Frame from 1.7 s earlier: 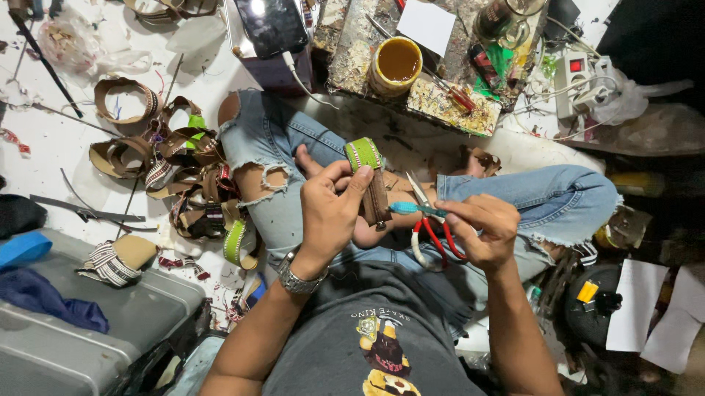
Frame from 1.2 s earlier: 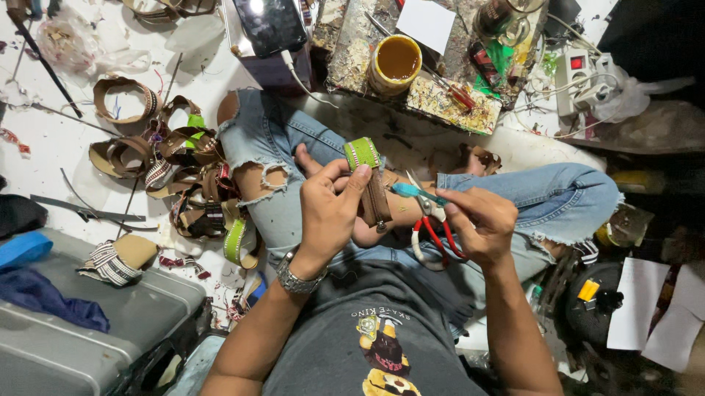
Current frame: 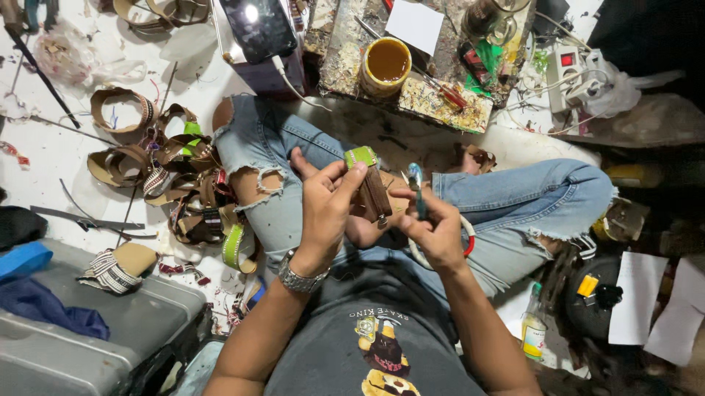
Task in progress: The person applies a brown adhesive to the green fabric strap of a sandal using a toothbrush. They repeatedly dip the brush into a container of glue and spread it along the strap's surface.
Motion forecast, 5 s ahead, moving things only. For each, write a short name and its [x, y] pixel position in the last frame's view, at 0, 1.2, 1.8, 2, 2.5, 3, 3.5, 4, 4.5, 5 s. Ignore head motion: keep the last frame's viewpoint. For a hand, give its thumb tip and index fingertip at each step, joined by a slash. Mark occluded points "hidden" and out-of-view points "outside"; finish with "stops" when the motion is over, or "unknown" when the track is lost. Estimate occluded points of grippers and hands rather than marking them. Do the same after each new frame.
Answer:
green and brown sandal strap: [369, 185] [351, 166] [349, 168] [352, 169] [361, 174] [371, 176] stops
teal toothbrush: [420, 196] [422, 73] [428, 73] [421, 95] [420, 178] [422, 184] [425, 194] [425, 187] [426, 197] [430, 195]
left hand: [359, 168]/[362, 168] [354, 166]/[350, 166] [349, 164]/[346, 171] [351, 158]/[351, 162] [355, 164]/[357, 159] [366, 169]/[365, 159] [367, 169]/[365, 161] [367, 170]/[367, 163] [367, 170]/[365, 161] [367, 166]/[363, 156]
right hand: [399, 221]/[396, 195] [443, 91]/[433, 80] [451, 97]/[440, 82] [443, 122]/[432, 107] [429, 192]/[423, 179] [432, 195]/[428, 181] [442, 205]/[436, 192] [442, 195]/[439, 187] [446, 203]/[440, 195] [447, 206]/[442, 194]

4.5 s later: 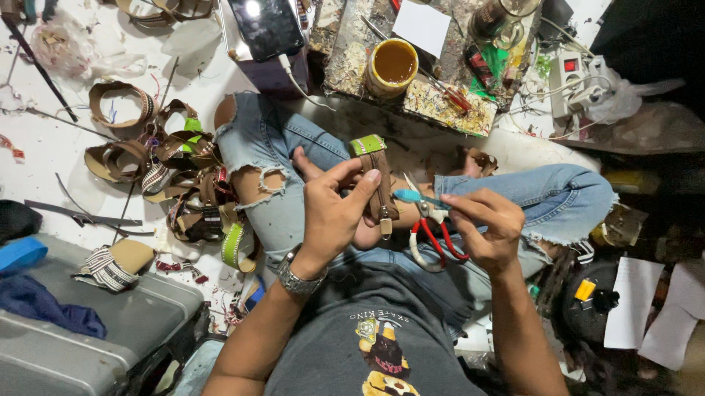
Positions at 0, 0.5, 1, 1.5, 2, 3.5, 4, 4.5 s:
green and brown sandal strap: [376, 179] [373, 177] [374, 178] [372, 177] [371, 177] [384, 182] [359, 169] [353, 170]
teal toothbrush: [430, 201] [433, 199] [432, 198] [432, 208] [433, 208] [429, 178] [459, 115] [437, 120]
left hand: [370, 173]/[369, 164] [370, 169]/[367, 159] [373, 171]/[370, 162] [371, 169]/[370, 160] [369, 168]/[365, 161] [394, 189]/[391, 180] [360, 171]/[359, 170] [353, 170]/[353, 169]
right hand: [449, 208]/[443, 199] [450, 210]/[445, 199] [452, 205]/[449, 197] [451, 212]/[445, 205] [454, 213]/[449, 206] [399, 196]/[399, 192] [467, 140]/[469, 122] [446, 143]/[441, 126]

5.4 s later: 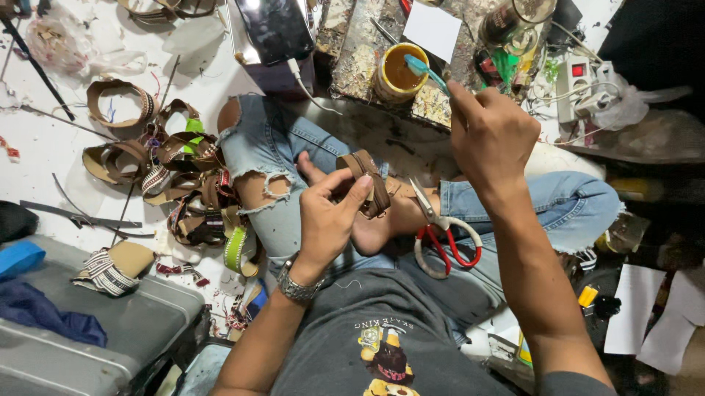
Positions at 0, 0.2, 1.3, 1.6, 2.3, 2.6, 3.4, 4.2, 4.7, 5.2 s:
green and brown sandal strap: [367, 183] [366, 181] [383, 189] [390, 195] stops
teal toothbrush: [435, 78] [436, 79] [457, 187] [443, 201] [447, 203] [452, 207] [449, 214] [449, 215] [445, 201] [422, 180]
left hand: [368, 177]/[366, 174] [368, 180]/[366, 175] [376, 182]/[377, 178] [392, 191]/[391, 184] [396, 192]/[395, 189] [391, 191]/[391, 186] [390, 190]/[391, 182] [392, 191]/[392, 182] [384, 180]/[384, 178] [379, 184]/[376, 177]
right hand: [458, 98]/[449, 91] [459, 94]/[452, 91] [467, 202]/[464, 189] [453, 216]/[452, 206] [464, 212]/[461, 206] [468, 219]/[463, 210] [467, 220]/[464, 215] [468, 223]/[466, 218] [431, 231]/[427, 201] [412, 195]/[408, 182]

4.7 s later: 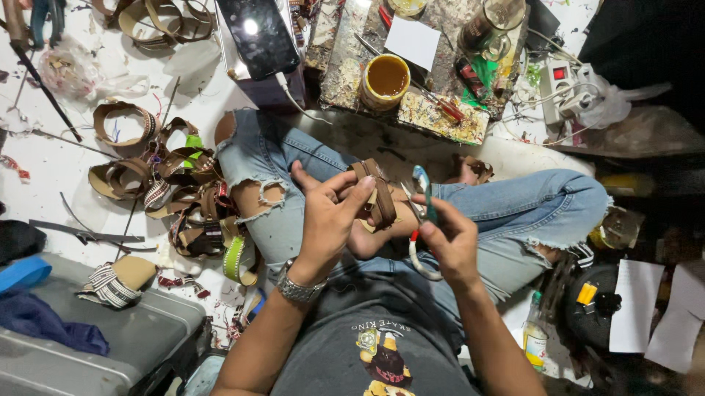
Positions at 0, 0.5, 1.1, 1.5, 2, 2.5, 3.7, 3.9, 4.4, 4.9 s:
green and brown sandal strap: [374, 195] [373, 197] [356, 188] [356, 194] [360, 188] [371, 194] stops
teal toothbrush: [428, 198] [406, 179] [408, 80] [423, 90] [418, 125] [418, 188] [426, 199] [429, 198] [424, 201] [430, 208]
left hand: [367, 180]/[369, 178] [364, 184]/[362, 179] [356, 181]/[354, 184] [352, 178]/[353, 183] [362, 175]/[355, 171] [378, 185]/[371, 174] stops
right hand: [417, 227]/[412, 199] [397, 194]/[394, 182] [429, 104]/[419, 88] [449, 115]/[436, 100] [438, 153]/[428, 135] [427, 204]/[424, 187] [447, 209]/[440, 201] [447, 210]/[439, 200] [448, 210]/[441, 205] [453, 216]/[445, 210]

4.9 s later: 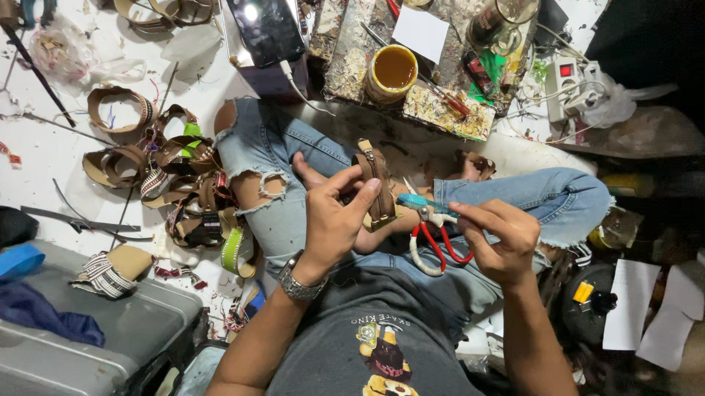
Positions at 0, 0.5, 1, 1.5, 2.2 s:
teal toothbrush: [435, 206] [430, 198] [436, 207] [435, 193] [450, 211]

